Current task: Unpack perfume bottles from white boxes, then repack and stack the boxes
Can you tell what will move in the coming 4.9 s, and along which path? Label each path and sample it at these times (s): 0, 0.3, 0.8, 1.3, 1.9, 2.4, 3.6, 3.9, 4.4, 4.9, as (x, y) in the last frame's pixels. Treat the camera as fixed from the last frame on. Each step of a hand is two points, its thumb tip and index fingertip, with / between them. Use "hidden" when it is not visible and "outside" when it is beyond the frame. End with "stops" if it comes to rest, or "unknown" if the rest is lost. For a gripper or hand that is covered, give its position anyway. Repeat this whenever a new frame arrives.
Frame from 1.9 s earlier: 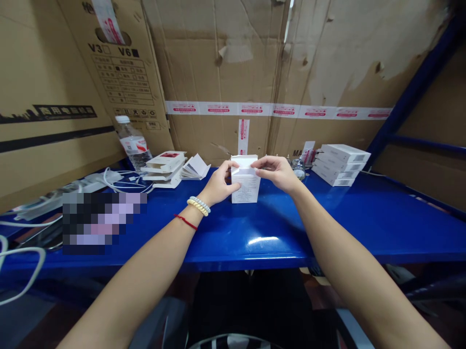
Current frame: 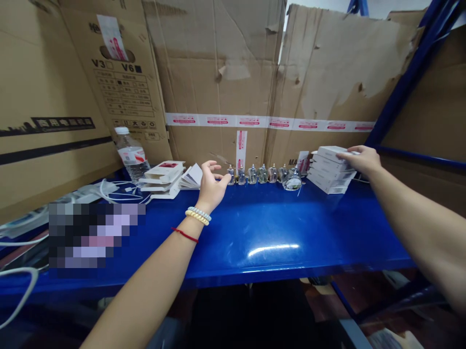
white box with pink picture: (165, 171) (165, 171) (171, 168) (167, 168) (197, 145) (254, 170) (238, 171) (241, 170) (240, 166) (240, 165)
left hand: (228, 175)/(215, 165) (228, 176)/(218, 167) (177, 176)/(163, 171) (176, 178)/(166, 178) (207, 166)/(204, 168) (241, 187)/(235, 179) (230, 171)/(227, 160) (238, 188)/(232, 164) (236, 183)/(231, 164) (240, 183)/(231, 164)
right hand: (336, 157)/(347, 154) (337, 151)/(352, 145) (265, 168)/(266, 166) (262, 177)/(262, 177) (250, 174)/(250, 180) (248, 177)/(244, 174) (250, 185)/(244, 175) (252, 180)/(248, 173) stops

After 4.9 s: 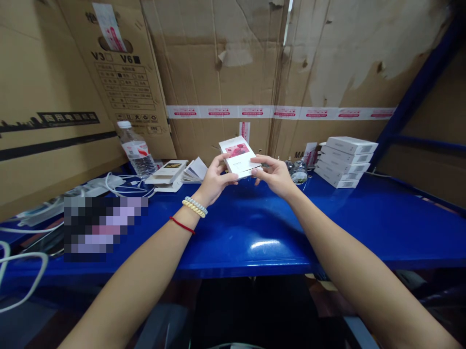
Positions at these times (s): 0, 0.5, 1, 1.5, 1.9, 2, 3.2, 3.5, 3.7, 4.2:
white box with pink picture: (239, 156) (238, 155) (246, 173) (251, 183) (251, 186) stops
white folded cardboard insert: (197, 169) (197, 169) (197, 169) (197, 169) (200, 170) (200, 169) (201, 140) (235, 122) (269, 142) (268, 159)
left hand: (240, 176)/(231, 156) (243, 179)/(229, 160) (241, 195)/(233, 177) (218, 176)/(217, 176) (191, 175)/(195, 173) (191, 174)/(196, 173) (182, 153)/(186, 147) (217, 161)/(219, 163) (234, 171)/(240, 174) (232, 171)/(229, 164)
right hand: (251, 172)/(249, 163) (250, 168)/(251, 164) (250, 177)/(255, 164) (257, 197)/(249, 181) (259, 201)/(247, 189) (260, 201)/(248, 190) (256, 182)/(252, 168) (276, 158)/(264, 156) (286, 163)/(264, 149) (267, 158)/(264, 158)

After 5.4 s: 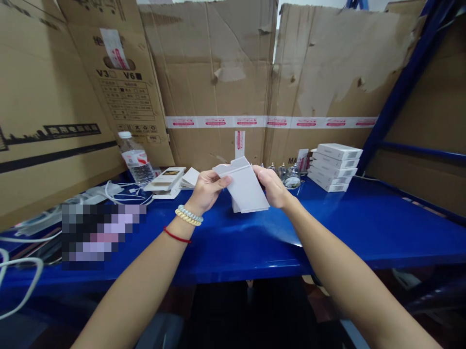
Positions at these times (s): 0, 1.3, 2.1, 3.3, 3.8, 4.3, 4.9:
white box with pink picture: (236, 206) (246, 190) (244, 193) (249, 201) (249, 202) (248, 201) (244, 196)
white folded cardboard insert: (246, 186) (276, 149) (268, 147) (252, 166) (250, 168) (249, 166) (244, 173)
left hand: (232, 178)/(232, 172) (239, 186)/(230, 172) (244, 191)/(231, 172) (248, 199)/(231, 182) (247, 198)/(230, 182) (246, 202)/(230, 184) (241, 198)/(227, 176)
right hand: (256, 172)/(246, 184) (285, 146)/(277, 150) (278, 148)/(267, 153) (260, 166)/(258, 162) (259, 167)/(257, 164) (257, 167)/(252, 157) (250, 185)/(250, 178)

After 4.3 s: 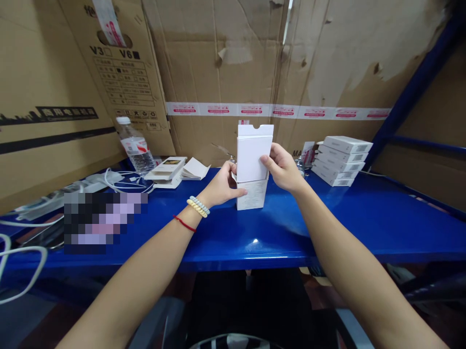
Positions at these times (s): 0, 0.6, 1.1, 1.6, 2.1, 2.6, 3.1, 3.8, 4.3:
white box with pink picture: (251, 193) (247, 187) (246, 185) (245, 184) (231, 159) (323, 101) (353, 131) (370, 179) (372, 175)
white folded cardboard insert: (254, 155) (248, 163) (245, 167) (244, 167) hidden hidden hidden hidden hidden
left hand: (249, 194)/(232, 175) (244, 189)/(230, 167) (243, 188)/(235, 168) (243, 184)/(239, 177) (225, 154)/(208, 156) (219, 155)/(205, 149) (228, 164)/(217, 154) (230, 167)/(220, 156) (231, 168)/(225, 159)
right hand: (263, 157)/(257, 146) (253, 176)/(253, 169) (253, 171)/(254, 174) (255, 165)/(252, 168) (235, 191)/(241, 156) (312, 131)/(338, 114) (349, 140)/(373, 131) (361, 183)/(380, 180) (362, 183)/(379, 178)

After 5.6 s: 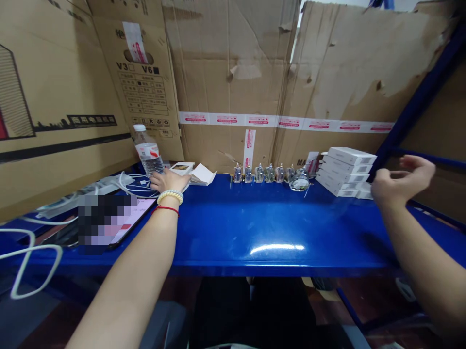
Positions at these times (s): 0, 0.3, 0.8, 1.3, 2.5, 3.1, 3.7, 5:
white box with yellow picture: (180, 170) (180, 169) (256, 164) (266, 170) (256, 164) (255, 168) (253, 164) (254, 156)
left hand: (191, 177)/(172, 171) (187, 177)/(170, 171) (247, 186)/(232, 157) (252, 189)/(246, 169) (248, 181)/(242, 160) (249, 182)/(247, 165) (244, 179)/(240, 163) (245, 177)/(241, 166)
right hand: (379, 176)/(399, 159) (304, 154)/(309, 140) (256, 176)/(255, 172) (263, 173)/(264, 166) (266, 184)/(263, 169) (263, 180)/(262, 169) (265, 181)/(261, 165) (259, 177)/(260, 170)

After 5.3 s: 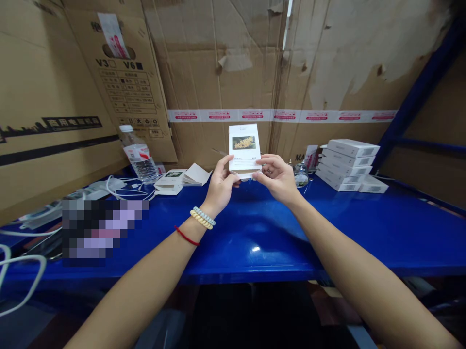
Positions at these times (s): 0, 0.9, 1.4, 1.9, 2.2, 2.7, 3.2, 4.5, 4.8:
white box with yellow picture: (245, 150) (244, 146) (245, 152) (245, 159) (248, 160) (255, 180) (253, 192) (256, 200) (256, 200)
white folded cardboard insert: (197, 174) (197, 174) (197, 174) (197, 174) (197, 174) (197, 174) (197, 174) (257, 138) (268, 141)
left hand: (238, 177)/(234, 158) (238, 175)/(234, 161) (238, 168)/(236, 163) (243, 179)/(237, 171) (243, 182)/(240, 176) (198, 171)/(194, 162) (189, 177)/(189, 179) (236, 167)/(229, 143) (246, 175)/(240, 151)
right hand: (252, 176)/(255, 165) (253, 172)/(258, 165) (255, 174)/(259, 166) (257, 174)/(262, 173) (261, 166)/(266, 155) (260, 192)/(256, 174) (260, 205)/(249, 190) (281, 150)/(264, 152) (281, 153)/(269, 156)

